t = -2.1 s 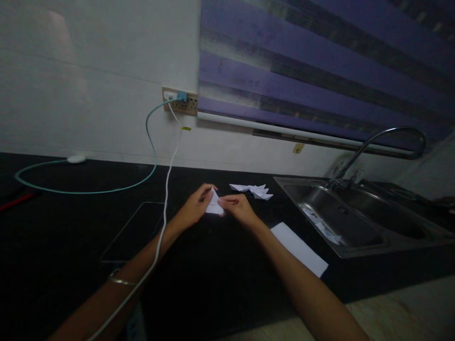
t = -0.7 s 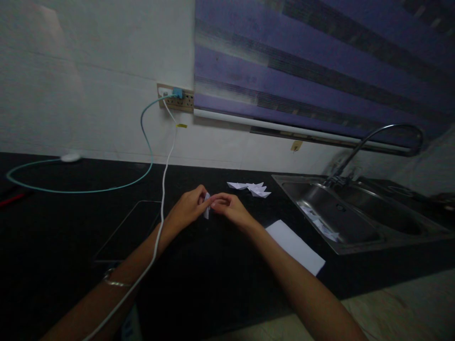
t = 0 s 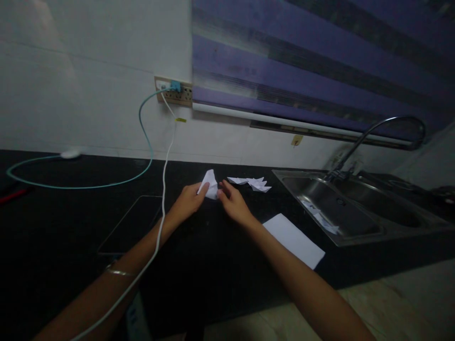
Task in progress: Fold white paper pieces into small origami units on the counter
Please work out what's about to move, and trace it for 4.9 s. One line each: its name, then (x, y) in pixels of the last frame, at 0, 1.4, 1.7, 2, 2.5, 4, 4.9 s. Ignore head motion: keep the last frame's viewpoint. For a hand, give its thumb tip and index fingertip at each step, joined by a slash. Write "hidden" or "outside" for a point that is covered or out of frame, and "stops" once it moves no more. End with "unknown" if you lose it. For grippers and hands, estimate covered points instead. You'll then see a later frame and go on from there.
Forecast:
folded white origami paper: (209, 186) (213, 187) (216, 191) (220, 200) (218, 204) (216, 194) (218, 199)
left hand: (210, 185)/(209, 196) (218, 190)/(210, 206) (218, 193)/(219, 199) (217, 201)/(218, 193) (216, 204)/(216, 202) (215, 188)/(212, 187) (217, 198)/(211, 211)
right hand: (217, 190)/(219, 179) (219, 190)/(221, 189) (220, 193)/(220, 193) (224, 199)/(221, 194) (221, 204)/(218, 199) (225, 198)/(220, 193) (220, 194)/(223, 200)

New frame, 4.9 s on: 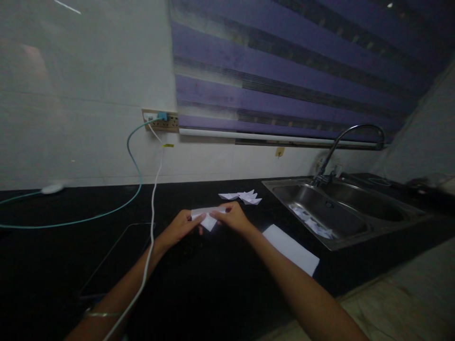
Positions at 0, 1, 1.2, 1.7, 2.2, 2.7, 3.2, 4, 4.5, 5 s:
folded white origami paper: (209, 218) (208, 210) (206, 209) (206, 204) (205, 201) (203, 199) (203, 200) (206, 203) (204, 206) (201, 209)
left hand: (208, 217)/(202, 231) (202, 212)/(205, 209) (202, 210)/(205, 210) (203, 207)/(200, 194) (200, 203)/(201, 209) (201, 203)/(202, 204) (199, 202)/(201, 206) (202, 203)/(202, 211) (208, 210)/(204, 224) (205, 212)/(199, 232)
right hand: (211, 213)/(215, 218) (214, 208)/(213, 210) (213, 207)/(211, 204) (214, 204)/(215, 205) (215, 203)/(218, 201) (215, 207)/(216, 202) (216, 204)/(217, 206) (212, 208)/(211, 206) (209, 212)/(209, 211) (205, 221)/(201, 220)

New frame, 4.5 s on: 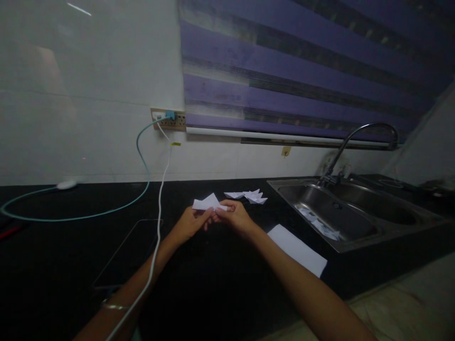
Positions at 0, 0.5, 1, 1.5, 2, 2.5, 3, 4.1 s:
left hand: (215, 208)/(210, 221) (212, 210)/(205, 229) (203, 201)/(198, 224) (207, 200)/(203, 213) (202, 200)/(204, 206) (204, 201)/(204, 212) (204, 202)/(206, 217) (210, 205)/(205, 220)
right hand: (216, 210)/(215, 209) (212, 219)/(208, 217) (210, 221)/(205, 221) (211, 214)/(210, 217) (219, 211)/(214, 212) (217, 216)/(214, 212) (218, 216)/(219, 217) (215, 206)/(211, 208)

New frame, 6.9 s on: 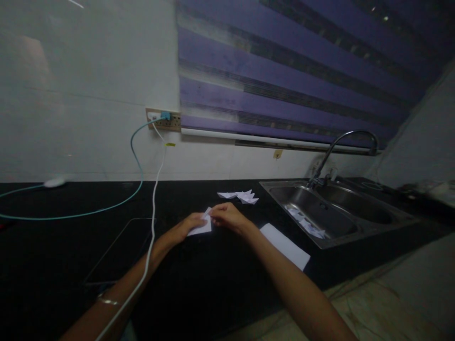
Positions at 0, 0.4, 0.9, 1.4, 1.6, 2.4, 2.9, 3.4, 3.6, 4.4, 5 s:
folded white origami paper: (203, 224) (205, 222) (206, 220) (208, 220) (211, 218) (204, 213) (208, 213) (207, 215) (203, 212) (203, 221) (202, 214)
right hand: (210, 214)/(210, 216) (212, 210)/(211, 210) (208, 207)/(206, 207) (210, 205)/(210, 209) (212, 204)/(212, 208) (210, 211)/(210, 206) (211, 211)/(208, 207) (215, 214)/(205, 205) (213, 212)/(208, 195) (206, 212)/(208, 220) (204, 222)/(202, 210)

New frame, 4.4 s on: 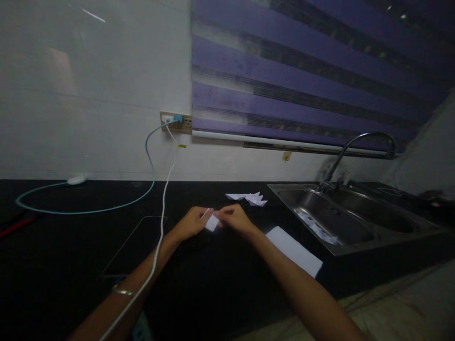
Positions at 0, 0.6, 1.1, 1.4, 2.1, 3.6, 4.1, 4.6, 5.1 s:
folded white origami paper: (212, 222) (211, 214) (215, 203) (213, 208) (212, 210) (215, 210) (217, 211) (219, 212) (218, 204)
left hand: (215, 211)/(214, 224) (211, 203)/(210, 215) (214, 212)/(214, 204) (212, 207)/(213, 209) (213, 212)/(214, 213) (216, 209)/(217, 211) (218, 208)/(217, 215) (218, 209)/(219, 216) (214, 205)/(214, 209)
right hand: (215, 213)/(216, 220) (213, 222)/(211, 210) (218, 212)/(218, 205) (218, 211)/(216, 207) (219, 211)/(217, 212) (220, 206)/(220, 206) (215, 211)/(216, 211) (218, 210)/(221, 214) (222, 204)/(219, 207)

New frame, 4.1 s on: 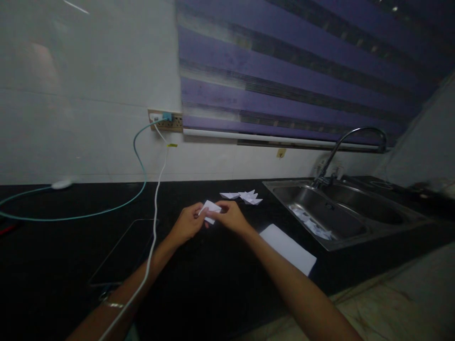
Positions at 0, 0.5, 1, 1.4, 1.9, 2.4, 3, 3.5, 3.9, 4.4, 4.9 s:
left hand: (211, 209)/(211, 216) (211, 209)/(213, 216) (207, 205)/(207, 210) (206, 207)/(205, 203) (206, 206)/(209, 203) (204, 206)/(206, 203) (209, 205)/(209, 215) (209, 208)/(208, 219) (206, 206)/(202, 221) (208, 208)/(206, 223) (212, 215)/(214, 222)
right hand: (208, 212)/(209, 211) (211, 210)/(215, 215) (215, 204)/(212, 207) (215, 204)/(212, 201) (215, 206)/(212, 202) (216, 207)/(212, 202) (214, 210)/(209, 207) (210, 210)/(211, 218) (208, 213)/(209, 217) (208, 218)/(210, 220) (209, 213)/(211, 216)

